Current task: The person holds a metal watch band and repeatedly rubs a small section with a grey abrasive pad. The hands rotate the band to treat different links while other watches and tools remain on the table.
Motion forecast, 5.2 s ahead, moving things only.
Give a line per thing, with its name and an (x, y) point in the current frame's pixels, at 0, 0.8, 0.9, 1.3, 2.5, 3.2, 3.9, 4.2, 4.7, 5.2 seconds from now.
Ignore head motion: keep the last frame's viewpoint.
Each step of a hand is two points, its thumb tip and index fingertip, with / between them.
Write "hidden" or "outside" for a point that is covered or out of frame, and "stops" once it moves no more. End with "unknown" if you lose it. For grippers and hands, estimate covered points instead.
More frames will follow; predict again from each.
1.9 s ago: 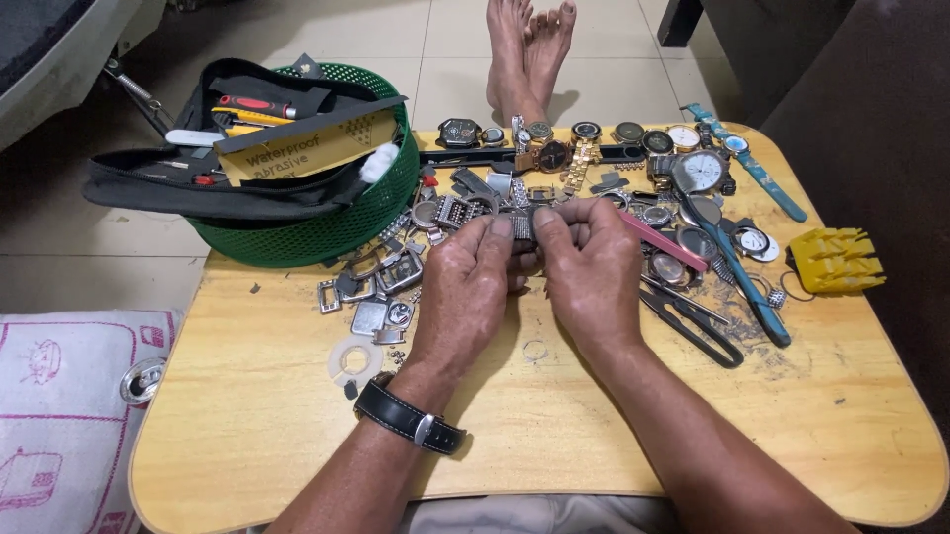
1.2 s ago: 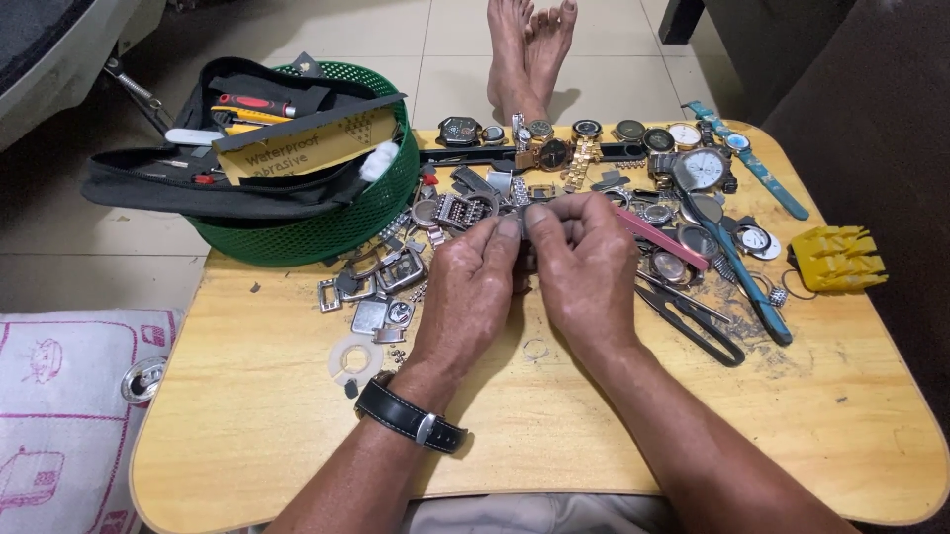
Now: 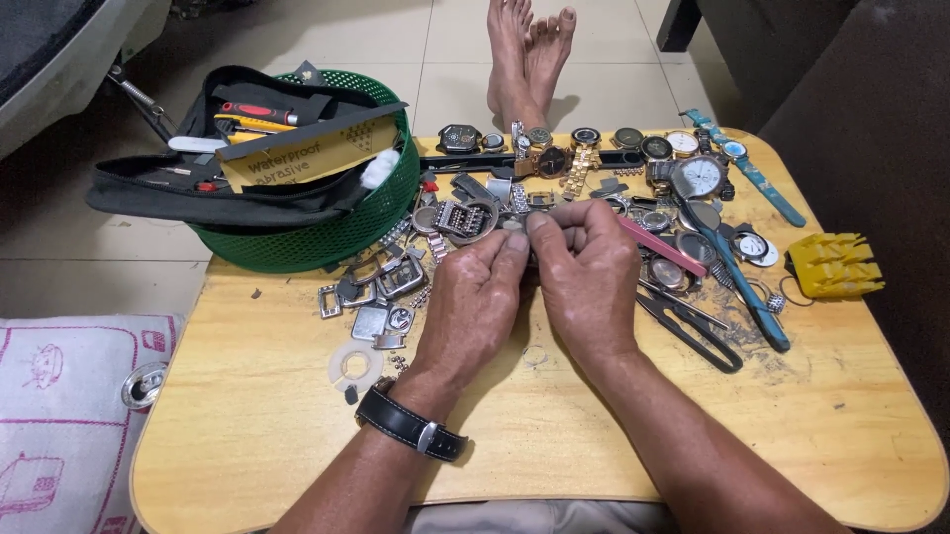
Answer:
silver metal watch band: (527, 243) (519, 241) (520, 241) (517, 242) (523, 251) (543, 232) (524, 238) (517, 241) (512, 246) (521, 249)
left hand: (515, 241)/(543, 264) (502, 232)/(532, 261) (502, 231)/(532, 258) (508, 229)/(536, 256) (505, 235)/(513, 221) (519, 233)/(504, 220) (508, 238)/(526, 246) (501, 236)/(520, 244) (499, 235)/(520, 243) (512, 234)/(531, 253)
right hand: (537, 219)/(541, 221) (537, 228)/(539, 227) (539, 229)/(541, 229) (535, 232)/(535, 230) (538, 226)/(544, 224) (569, 209)/(578, 211) (536, 220)/(541, 224) (534, 223)/(534, 236) (526, 226)/(528, 243) (534, 225)/(543, 219)

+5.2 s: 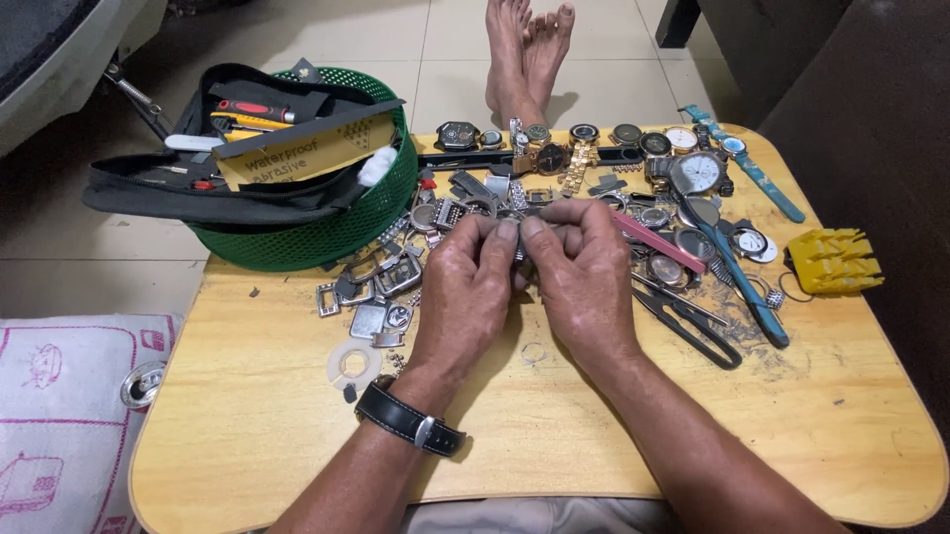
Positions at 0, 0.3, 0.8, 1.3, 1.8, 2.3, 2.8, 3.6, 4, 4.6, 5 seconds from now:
left hand: (510, 229)/(530, 248) (512, 236)/(530, 246) (504, 240)/(526, 243) (511, 243)/(532, 246) (508, 243)/(531, 243) (526, 250)/(546, 234) (539, 265)/(546, 246) (524, 257)/(540, 246) (512, 247)/(540, 237) (514, 246)/(540, 240) (499, 233)/(526, 236)
right hand: (533, 220)/(542, 214) (542, 213)/(543, 217) (545, 217)/(546, 218) (542, 220)/(544, 217) (537, 213)/(541, 213) (538, 214)/(548, 219) (553, 207)/(567, 214) (535, 222)/(543, 226) (532, 222)/(537, 228) (551, 213)/(554, 217) (526, 219)/(532, 224)

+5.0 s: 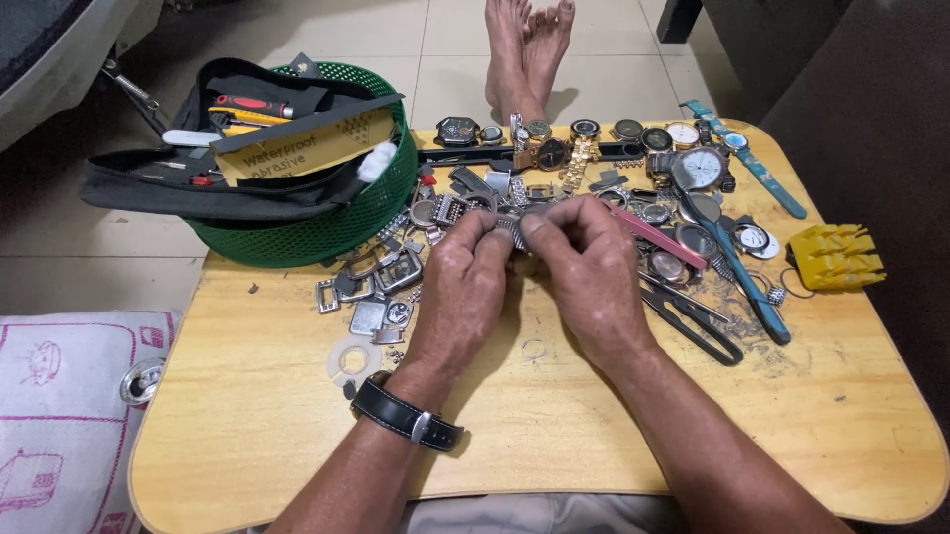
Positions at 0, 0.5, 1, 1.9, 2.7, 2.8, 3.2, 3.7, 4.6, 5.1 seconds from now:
silver metal watch band: (511, 230) (530, 220) (522, 237) (517, 230) (516, 234) (523, 240) (521, 248) (513, 236) (515, 244) (517, 243)
left hand: (498, 231)/(525, 234) (513, 219)/(505, 226) (505, 225)/(523, 237) (501, 230)/(523, 236) (500, 226)/(519, 234) (504, 231)/(523, 241) (504, 231)/(523, 241) (496, 229)/(515, 234) (494, 226)/(518, 238) (499, 234)/(518, 231)
right hand: (525, 218)/(531, 222) (555, 205)/(575, 202) (536, 219)/(549, 217) (531, 226)/(541, 227) (530, 226)/(536, 228) (542, 213)/(543, 214) (532, 224)/(538, 227) (525, 235)/(529, 237) (526, 227)/(531, 234) (528, 231)/(538, 207)

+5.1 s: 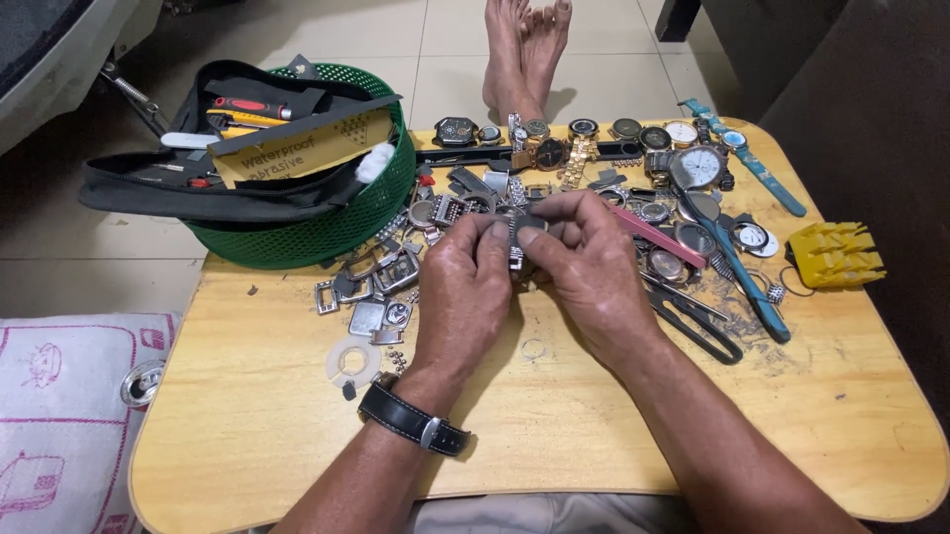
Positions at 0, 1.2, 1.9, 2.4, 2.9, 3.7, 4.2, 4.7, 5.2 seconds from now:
silver metal watch band: (515, 243) (547, 219) (540, 229) (531, 236) (544, 223) (544, 239) (540, 222) (534, 228) (541, 228)
left hand: (497, 234)/(516, 231) (531, 263)/(542, 248) (528, 251)/(536, 257) (525, 258)/(532, 257) (530, 260)/(532, 260) (539, 262)/(538, 262) (527, 249)/(543, 253) (521, 237)/(539, 247) (530, 248)/(543, 254)
right hand: (526, 231)/(536, 207) (536, 221)/(557, 186) (553, 208)/(575, 189) (528, 214)/(535, 202) (531, 222)/(552, 186) (548, 205)/(568, 187) (535, 218)/(555, 187) (550, 208)/(567, 187) (543, 208)/(572, 186)

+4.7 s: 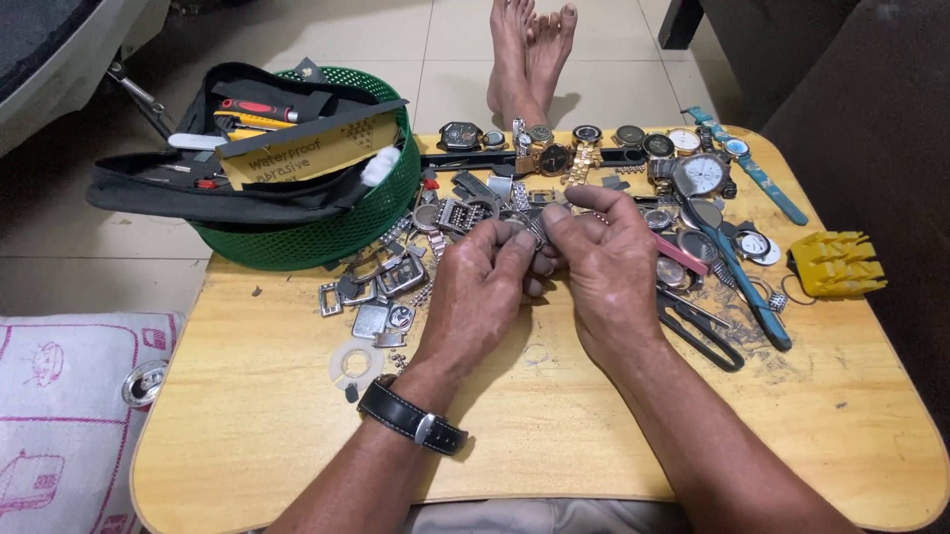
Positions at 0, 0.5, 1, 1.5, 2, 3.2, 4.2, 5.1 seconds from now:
silver metal watch band: (537, 230) (545, 230) (549, 241) (548, 230) (539, 235) (537, 232) (531, 251) (529, 250)
left hand: (525, 239)/(542, 248) (533, 250)/(547, 256) (534, 255)/(547, 259) (534, 254)/(544, 258) (534, 253)/(545, 258) (517, 243)/(538, 252) (523, 254)/(524, 213) (515, 242)/(506, 208)
right hand: (554, 210)/(571, 190) (547, 210)/(576, 188) (555, 205)/(574, 189) (543, 214)/(574, 187) (535, 220)/(560, 189) (555, 208)/(574, 200) (537, 220)/(551, 214) (542, 225)/(548, 217)

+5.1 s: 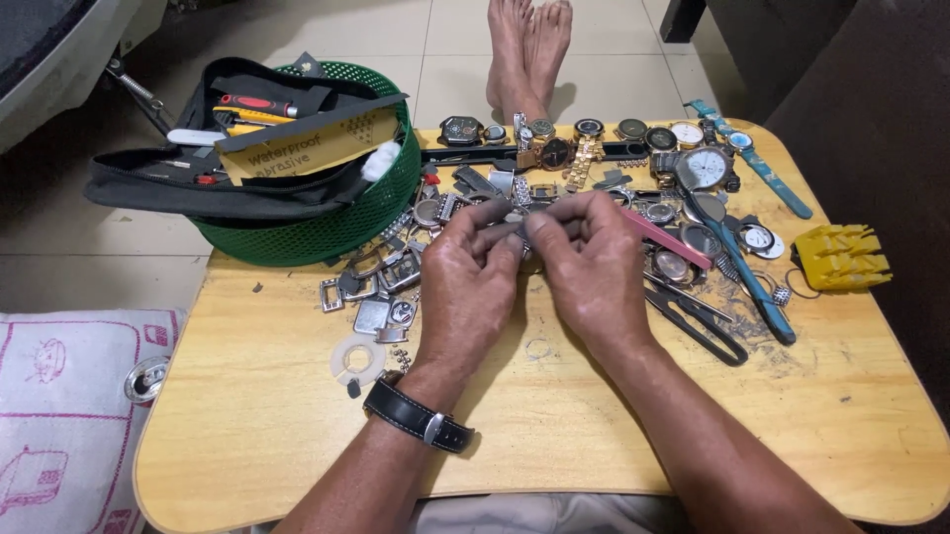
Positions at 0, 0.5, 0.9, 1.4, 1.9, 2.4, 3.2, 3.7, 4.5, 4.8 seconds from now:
left hand: (513, 239)/(504, 204) (517, 242)/(513, 208) (513, 252)/(509, 202) (520, 249)/(495, 191) (516, 255)/(490, 194) (516, 248)/(506, 207) (508, 231)/(525, 241) (512, 232)/(526, 241) (507, 233)/(528, 238) (515, 239)/(536, 247)

